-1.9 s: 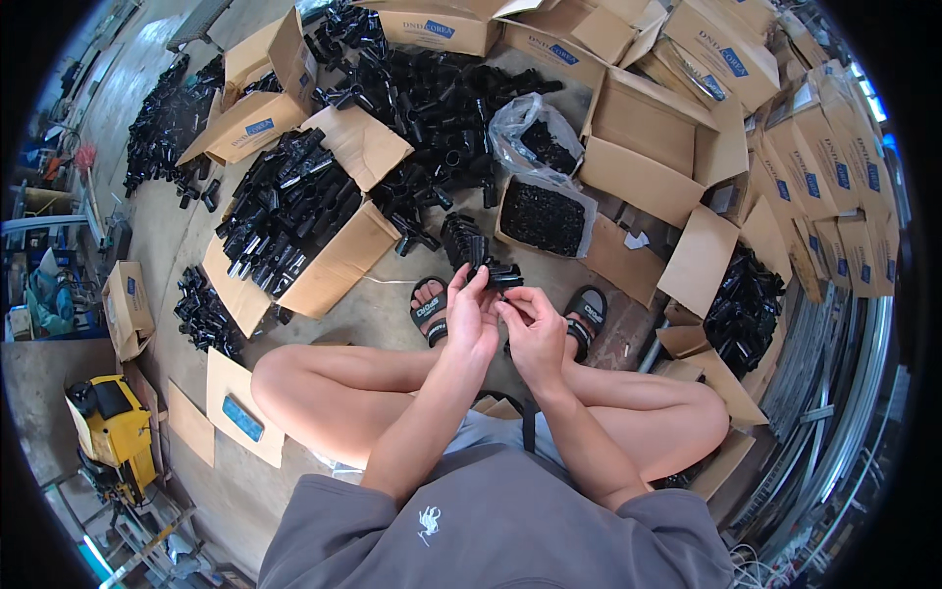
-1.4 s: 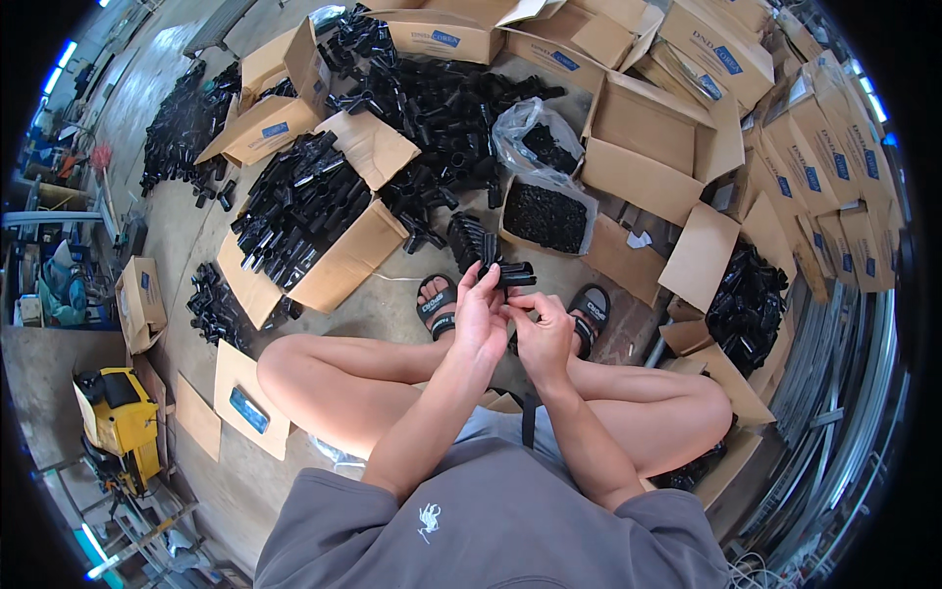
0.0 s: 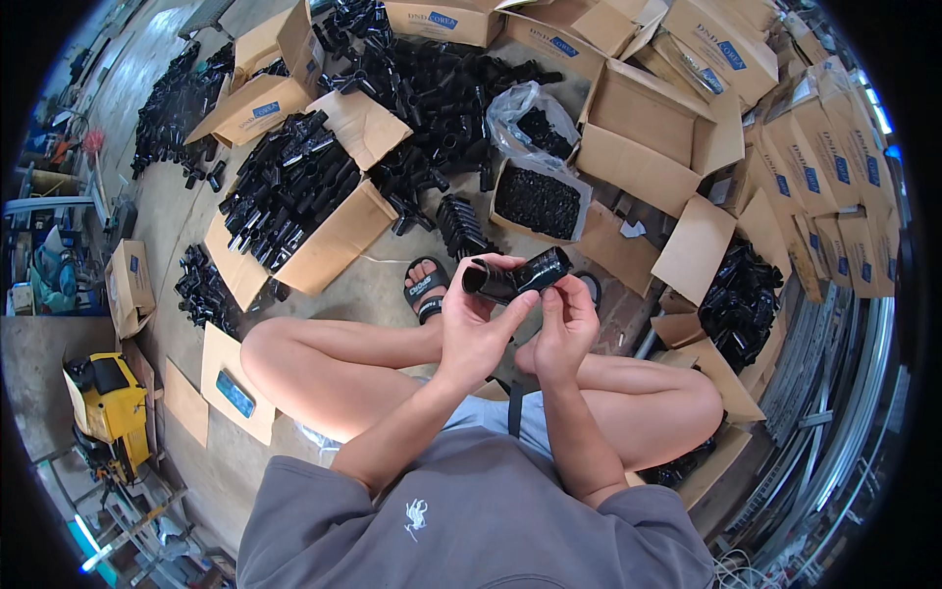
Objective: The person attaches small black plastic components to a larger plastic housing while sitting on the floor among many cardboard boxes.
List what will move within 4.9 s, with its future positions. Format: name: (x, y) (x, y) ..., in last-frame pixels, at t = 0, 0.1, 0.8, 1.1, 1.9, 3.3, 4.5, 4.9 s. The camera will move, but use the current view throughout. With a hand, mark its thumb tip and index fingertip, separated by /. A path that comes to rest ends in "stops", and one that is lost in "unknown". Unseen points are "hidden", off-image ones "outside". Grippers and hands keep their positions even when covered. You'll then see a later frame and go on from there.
black angled pipe joint housing: (515, 278) (514, 280) (509, 286) (517, 292) (491, 296) (454, 268) (471, 268) (470, 268)
left hand: (533, 298)/(512, 260) (533, 299)/(510, 263) (530, 305)/(508, 274) (525, 315)/(510, 272) (481, 288)/(492, 285) (440, 265)/(433, 253) (467, 277)/(454, 260) (469, 280)/(455, 262)
right hand: (549, 286)/(551, 276) (547, 287)/(548, 276) (540, 291)/(534, 280) (539, 290)/(527, 286) (516, 248)/(512, 250) (525, 217)/(524, 215) (486, 274)/(488, 266) (486, 275)/(485, 269)

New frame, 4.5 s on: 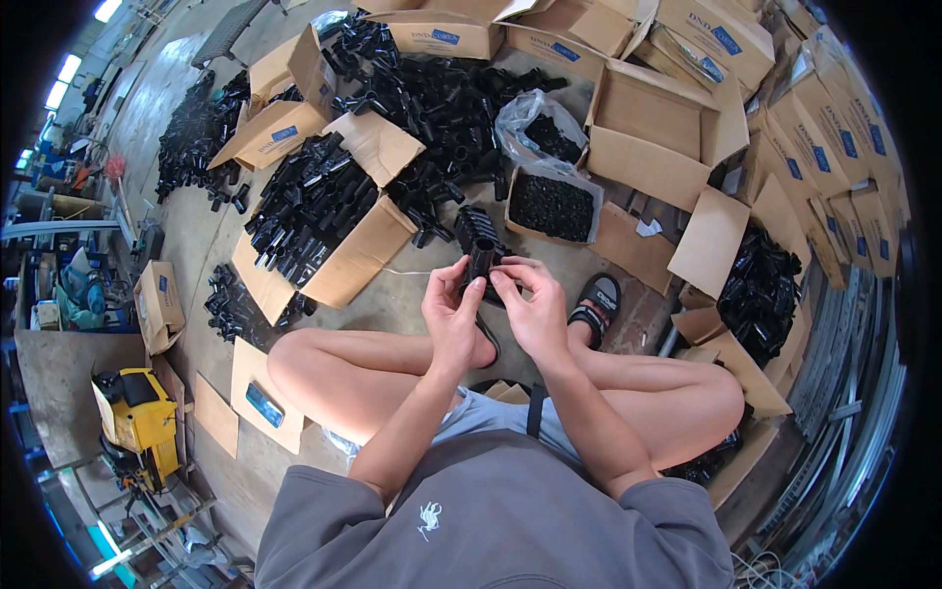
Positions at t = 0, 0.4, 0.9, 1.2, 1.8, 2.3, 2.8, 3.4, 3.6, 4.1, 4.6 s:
black angled pipe joint housing: (483, 272) (482, 272) (484, 269) (485, 269) (485, 268) (486, 268) (490, 270) (494, 266) (501, 268) (525, 274) (780, 342)
left hand: (480, 281)/(466, 266) (481, 284)/(467, 268) (483, 285)/(468, 268) (484, 285)/(471, 267) (484, 281)/(471, 264) (485, 283)/(472, 265) (489, 284)/(476, 265) (493, 284)/(481, 266) (501, 282)/(490, 263) (508, 276)/(501, 255) (525, 283)/(524, 274)
right hand: (497, 277)/(499, 270) (497, 279)/(496, 273) (499, 280)/(497, 275) (498, 279)/(496, 269) (499, 276)/(499, 268) (498, 280)/(499, 272) (503, 278)/(501, 276) (508, 277)/(509, 276) (518, 278)/(517, 275) (533, 292)/(540, 273) (777, 360)/(781, 356)

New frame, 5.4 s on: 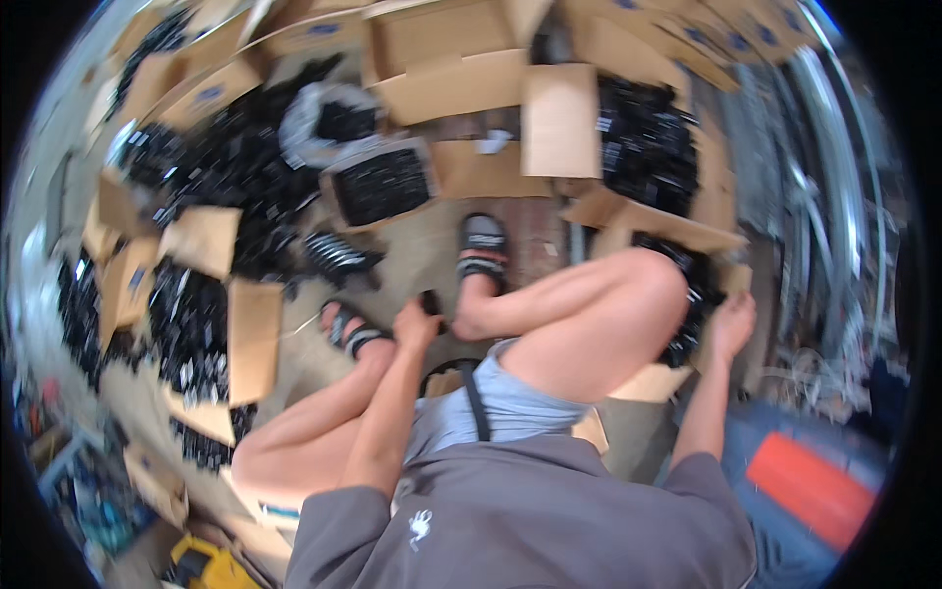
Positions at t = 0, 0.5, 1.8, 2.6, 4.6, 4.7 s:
black angled pipe joint housing: (431, 306) (398, 316) (354, 303) (355, 301) (321, 310) (321, 311)
left hand: (439, 319)/(418, 305) (409, 319)/(403, 308) (362, 333)/(340, 299) (371, 331)/(333, 285) (330, 333)/(312, 293) (333, 336)/(315, 295)
right hand: (736, 294)/(746, 290) (458, 219)/(456, 208) (379, 293)/(378, 284) (369, 294)/(362, 274) (326, 285)/(324, 277) (328, 290)/(326, 283)

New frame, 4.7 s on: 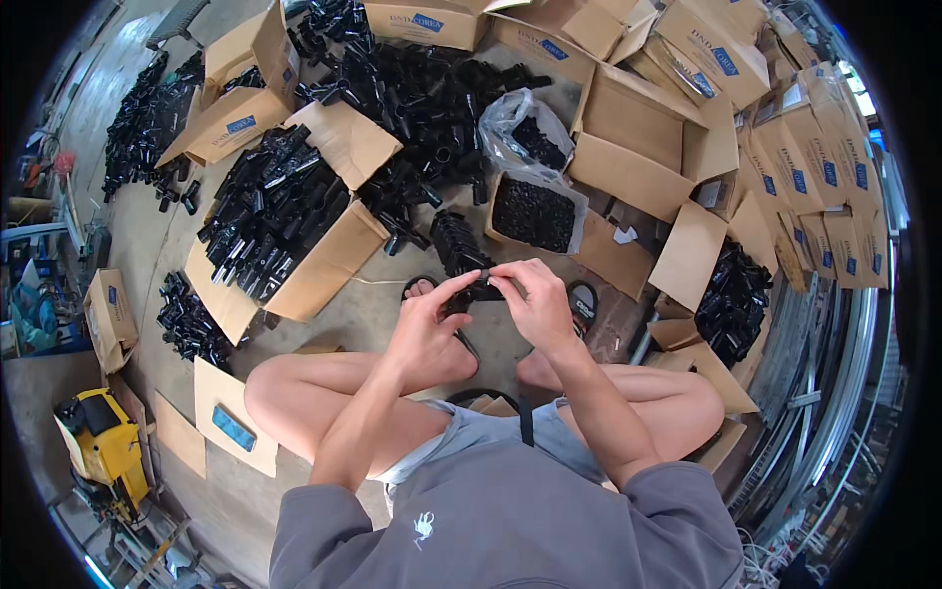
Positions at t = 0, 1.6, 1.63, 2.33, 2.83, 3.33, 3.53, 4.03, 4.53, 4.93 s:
black angled pipe joint housing: (471, 290) (486, 324) (486, 323) (474, 328) (481, 311) (507, 299) stops
left hand: (455, 316)/(470, 272) (484, 353)/(490, 307) (487, 352)/(491, 307) (458, 334)/(473, 323) (469, 322)/(468, 297) (513, 324)/(491, 283) stops
right hand: (499, 279)/(501, 271) (516, 313)/(510, 301) (521, 304)/(515, 292) (551, 229)/(552, 225) (546, 266)/(548, 260) (523, 305)/(521, 296) (523, 307)/(518, 299) stops

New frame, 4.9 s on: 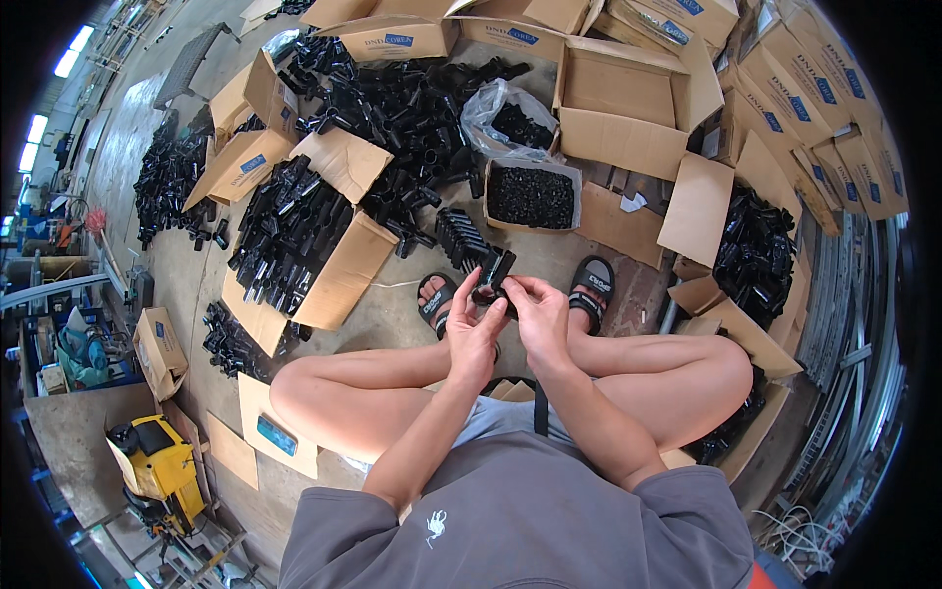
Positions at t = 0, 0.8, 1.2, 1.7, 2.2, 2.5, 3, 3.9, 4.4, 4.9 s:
black angled pipe joint housing: (493, 277) (503, 270) (503, 270) (498, 270) (497, 267) (493, 266) (479, 279) (463, 271) (459, 262) (458, 253)
left hand: (501, 302)/(477, 270) (509, 293)/(489, 262) (509, 294)/(489, 263) (505, 293)/(485, 263) (506, 290)/(485, 260) (502, 288)/(480, 258) (478, 293)/(466, 264) (450, 265)/(447, 244) (443, 253)/(445, 242) (437, 247)/(439, 235)
right hand: (508, 280)/(505, 281) (521, 276)/(521, 276) (521, 278)/(522, 275) (515, 279)/(517, 275) (515, 272)/(514, 270) (517, 270)/(516, 266) (493, 300)/(490, 286) (508, 157)/(508, 158) (525, 130)/(527, 131) (534, 129)/(537, 124)

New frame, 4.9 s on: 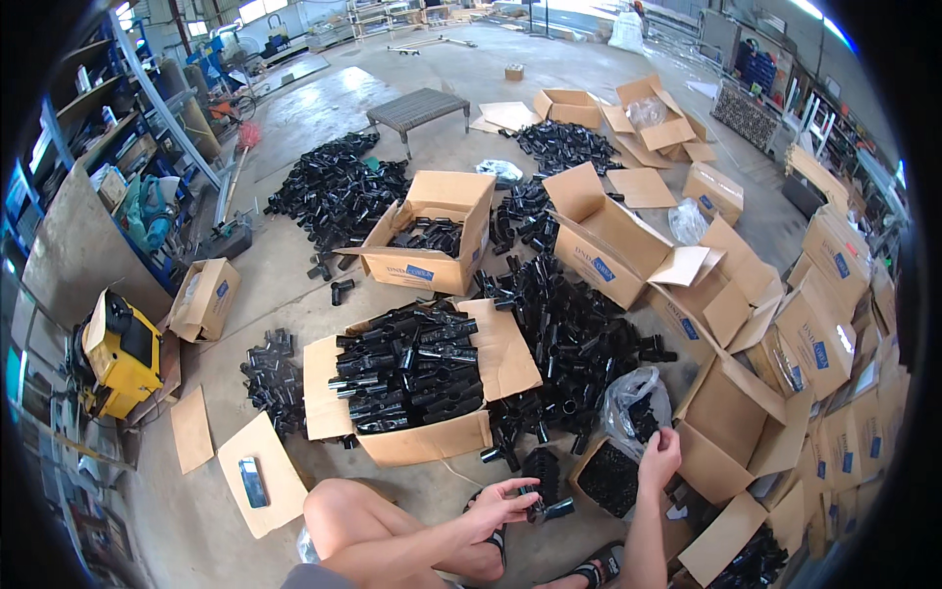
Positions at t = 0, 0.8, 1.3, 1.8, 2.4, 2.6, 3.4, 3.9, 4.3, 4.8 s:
black angled pipe joint housing: (545, 507) (549, 528) (550, 535) (555, 540) (558, 538) (560, 538) (534, 546) (502, 534) (508, 549) (530, 530)
left hand: (534, 494)/(538, 481) (523, 517)/(526, 499) (530, 530)/(532, 509) (533, 532)/(533, 509) (539, 535)/(537, 511) (546, 543)/(544, 519) (531, 536)/(539, 529) (505, 524)/(512, 521) (505, 541)/(509, 537) (519, 520)/(524, 506)
right hand: (657, 435)/(661, 431) (565, 550)/(568, 542) (574, 550)/(578, 544) (577, 550)/(580, 545) (578, 547)/(579, 543) (576, 546)/(574, 540) (542, 540)/(547, 535) (609, 487)/(614, 481) (613, 494)/(615, 489) (616, 513)/(613, 512)

